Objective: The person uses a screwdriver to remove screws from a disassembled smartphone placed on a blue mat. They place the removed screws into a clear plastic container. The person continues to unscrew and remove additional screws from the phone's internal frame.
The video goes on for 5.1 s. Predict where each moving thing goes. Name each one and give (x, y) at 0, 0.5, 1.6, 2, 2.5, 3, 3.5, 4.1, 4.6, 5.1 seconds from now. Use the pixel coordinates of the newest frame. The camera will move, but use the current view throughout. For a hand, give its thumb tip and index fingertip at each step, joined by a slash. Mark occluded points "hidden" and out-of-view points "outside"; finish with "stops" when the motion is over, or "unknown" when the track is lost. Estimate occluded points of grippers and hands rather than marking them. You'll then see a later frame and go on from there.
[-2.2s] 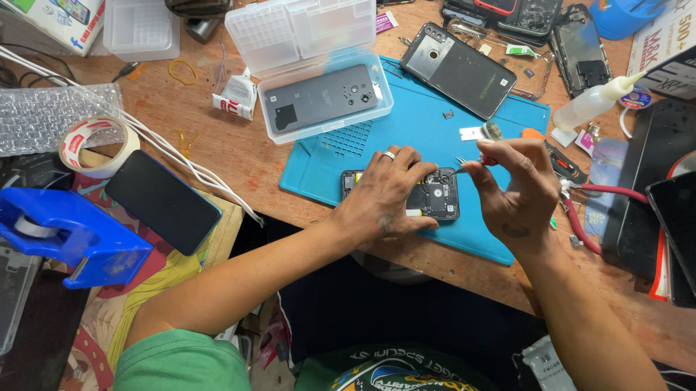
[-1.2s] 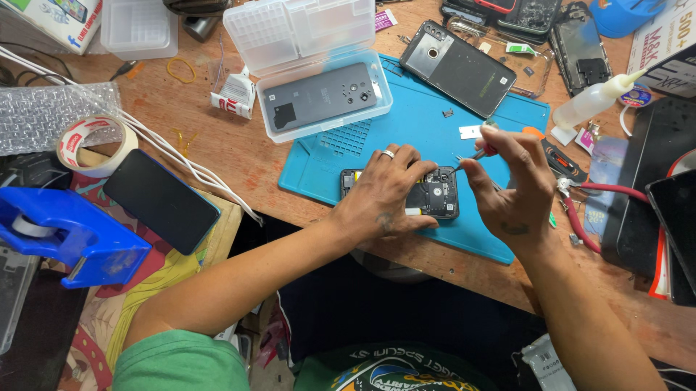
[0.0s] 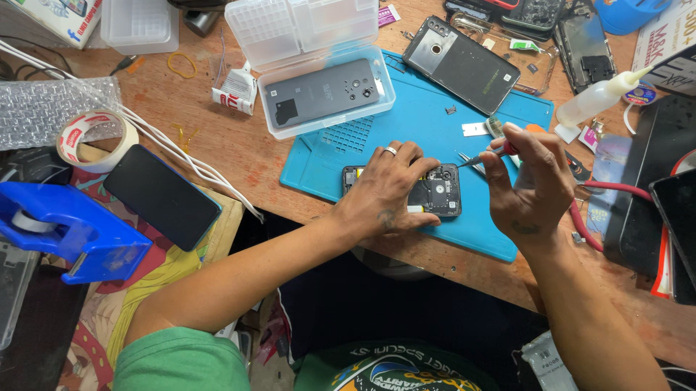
red-handled screwdriver: (492, 153) (498, 150) (504, 158) (504, 159) (504, 158) (503, 157) (501, 158) (489, 163) (479, 166) (472, 174)
left hand: (438, 227)/(437, 165) (448, 181)/(446, 172) (438, 178)/(444, 173) (440, 175)/(443, 170) (432, 179)/(442, 168) (370, 73)/(360, 72) (364, 77)/(362, 77) (434, 228)/(433, 164) (432, 226)/(429, 165) (415, 220)/(418, 161)
right hand: (480, 154)/(507, 128) (488, 149)/(514, 121) (490, 155)/(522, 127) (490, 156)/(522, 127) (490, 155)/(521, 128) (491, 151)/(520, 124) (489, 154)/(518, 127) (475, 158)/(495, 135) (464, 166)/(484, 141) (456, 177)/(471, 148)

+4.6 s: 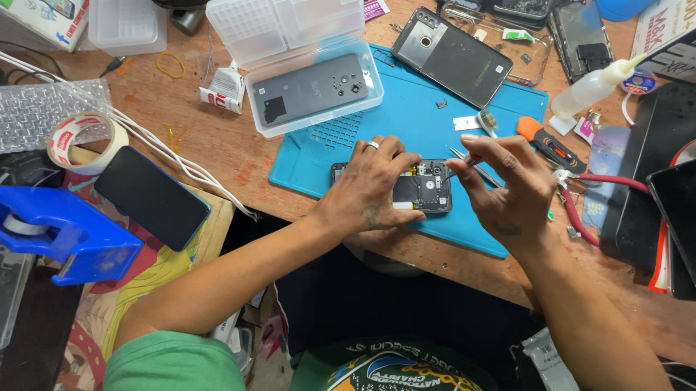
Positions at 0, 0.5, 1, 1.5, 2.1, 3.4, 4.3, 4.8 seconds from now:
red-handled screwdriver: (465, 163) (457, 170) (452, 166) (455, 169) (455, 164) (468, 162) (479, 162) (482, 163)
disassembled smartphone with exposed internals: (391, 187) (378, 180) (375, 182) (376, 182) (375, 185) (375, 184) (381, 195) (384, 196)
left hand: (422, 223)/(418, 162) (404, 217)/(407, 158) (402, 220)/(406, 160) (404, 219)/(406, 160) (403, 221)/(405, 161) (414, 223)/(407, 161) (418, 185)/(419, 188) (414, 186)/(422, 183)
right hand: (451, 162)/(469, 137) (442, 174)/(455, 145) (449, 173)/(456, 143) (437, 173)/(453, 144) (443, 179)/(460, 146) (460, 164)/(483, 135) (462, 163)/(493, 131) (463, 164)/(496, 133)

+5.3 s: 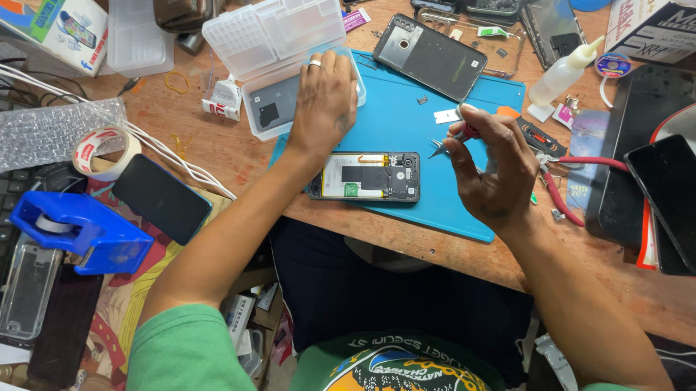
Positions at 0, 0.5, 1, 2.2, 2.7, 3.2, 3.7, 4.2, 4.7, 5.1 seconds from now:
red-handled screwdriver: (456, 139) (450, 142) (432, 147) (426, 153) (426, 160) (427, 159) (426, 153) (425, 155) (427, 161) (426, 160)
left hand: (353, 83)/(347, 81) (387, 141)/(380, 121) (406, 204)/(399, 141) stops
right hand: (445, 140)/(464, 109) (437, 148)/(454, 115) (425, 151)/(437, 120) (417, 165)/(423, 136) (413, 166)/(419, 137) (415, 161)/(421, 133) (426, 159)/(429, 132) (419, 167)/(423, 136) (416, 164)/(421, 135) (414, 160)/(419, 132)

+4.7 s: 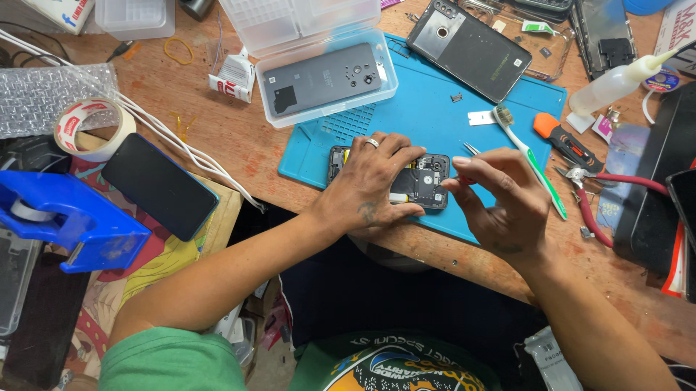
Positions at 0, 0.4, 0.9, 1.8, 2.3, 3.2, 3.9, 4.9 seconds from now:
red-handled screwdriver: (460, 181) (459, 181) (462, 167) (458, 171) (462, 169) (495, 167) (484, 166) (460, 174)
left hand: (425, 221)/(421, 153) (425, 220)/(421, 153) (425, 219)/(422, 152) (425, 219)/(422, 151) (426, 221)/(422, 151) (422, 162)/(416, 163) (416, 157)/(413, 121) (422, 219)/(422, 150)
right hand: (445, 182)/(459, 154) (444, 178)/(457, 151) (458, 175)/(469, 144) (446, 181)/(461, 149) (449, 178)/(466, 144) (483, 174)/(520, 140) (470, 170)/(498, 139) (444, 181)/(463, 152)

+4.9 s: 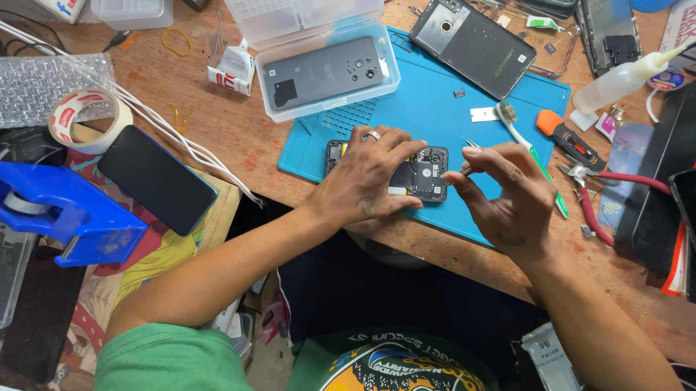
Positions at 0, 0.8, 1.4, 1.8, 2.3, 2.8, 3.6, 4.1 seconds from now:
red-handled screwdriver: (463, 172) (458, 175) (462, 169) (462, 169) (460, 174) (462, 175) (471, 162) (490, 153)
left hand: (424, 217)/(424, 147) (425, 216)/(422, 146) (426, 215)/(421, 147) (426, 214)/(421, 146) (427, 215)/(421, 146) (426, 215)/(422, 146) (425, 214)/(421, 146) (441, 197)/(444, 182)
right hand: (447, 179)/(467, 150) (448, 185)/(459, 155) (458, 177)/(467, 150) (458, 179)/(465, 151) (449, 181)/(462, 148) (444, 178)/(460, 146) (458, 169)/(477, 129) (475, 158)/(508, 120)

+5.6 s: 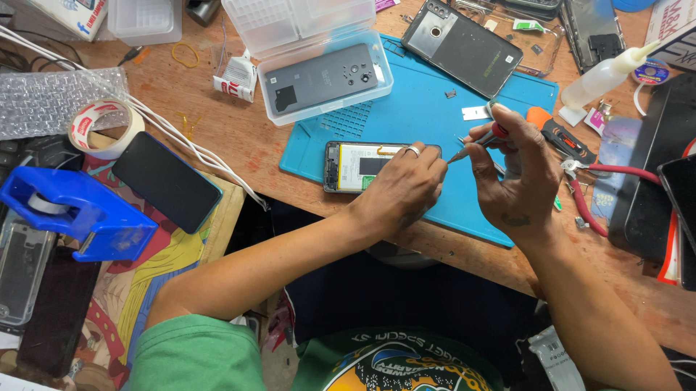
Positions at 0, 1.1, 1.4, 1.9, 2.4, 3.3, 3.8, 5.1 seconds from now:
red-handled screwdriver: (483, 139) (462, 185) (454, 190) (443, 191) (443, 187) (382, 55) (462, 105) (457, 150)
disassembled smartphone with exposed internals: (383, 169) (383, 164) (380, 167) (381, 166) (379, 168) (380, 169) (372, 159) (376, 153)
left hand: (435, 180)/(431, 176) (407, 206)/(406, 143) (407, 205)/(402, 143) (407, 207)/(400, 142) (405, 206)/(397, 147) (402, 206)/(393, 156) (405, 188)/(385, 135) (412, 188)/(399, 124)
right hand: (467, 148)/(498, 107) (443, 186)/(438, 170) (440, 190)/(437, 177) (440, 190)/(445, 179) (442, 190)/(449, 177) (379, 58)/(378, 51) (436, 96)/(438, 104) (434, 155)/(453, 142)

